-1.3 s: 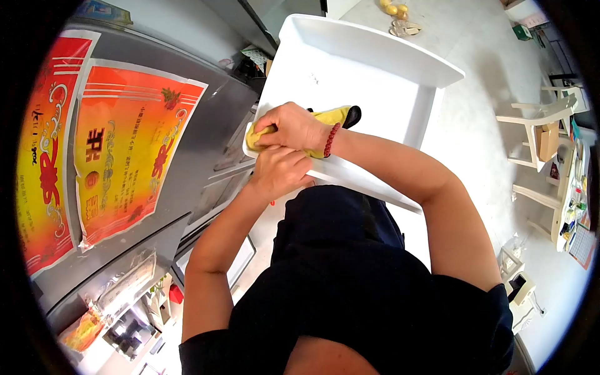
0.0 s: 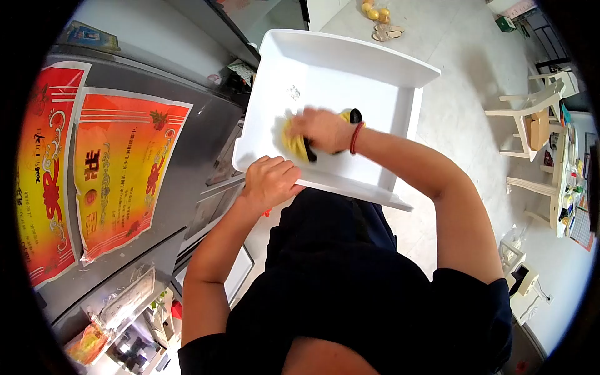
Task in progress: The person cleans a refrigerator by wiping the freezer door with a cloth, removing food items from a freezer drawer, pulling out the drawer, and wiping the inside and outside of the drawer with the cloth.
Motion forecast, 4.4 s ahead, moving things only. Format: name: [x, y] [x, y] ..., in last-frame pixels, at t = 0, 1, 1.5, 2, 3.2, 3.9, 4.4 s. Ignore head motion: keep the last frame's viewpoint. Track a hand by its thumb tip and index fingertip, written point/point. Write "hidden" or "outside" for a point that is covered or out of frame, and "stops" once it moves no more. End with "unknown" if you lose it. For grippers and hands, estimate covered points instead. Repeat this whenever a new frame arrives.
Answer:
white plastic freezer drawer: [333, 112] [334, 120] [342, 124] [339, 120] [345, 125] stops
yellow cloth with black trim: [311, 134] [379, 152] [405, 134] [341, 143] [390, 128] [383, 136] [378, 138]
right hand: [314, 139]/[291, 134] [381, 174]/[376, 175] [408, 142]/[401, 138] [316, 166]/[306, 161] [386, 148]/[375, 135] [392, 188]/[392, 189] [398, 188]/[395, 193]

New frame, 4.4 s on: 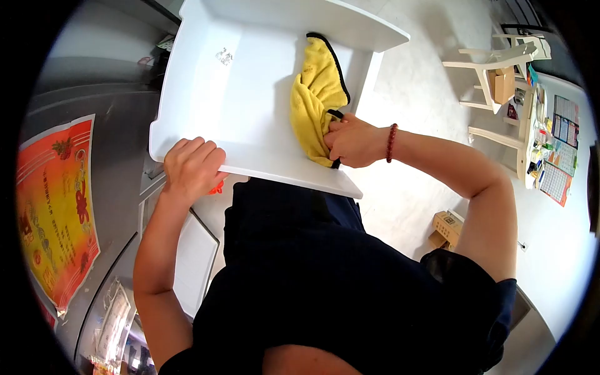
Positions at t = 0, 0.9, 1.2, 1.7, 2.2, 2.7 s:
white plastic freezer drawer: [266, 94] [268, 91] [270, 92] [271, 96] [276, 84] [274, 90]
yellow cloth with black trim: [317, 98] [315, 94] [317, 98] [319, 101] [326, 102] [338, 77]
left hand: [224, 165]/[212, 163] [219, 163]/[214, 161] [219, 163]/[215, 159] [219, 164]/[216, 159] [221, 160]/[216, 158] [236, 177]/[227, 174]
right hand: [347, 155]/[344, 160] [341, 163]/[325, 156] [348, 166]/[332, 154] [342, 166]/[328, 163] [353, 155]/[350, 143] [347, 101]/[357, 90]

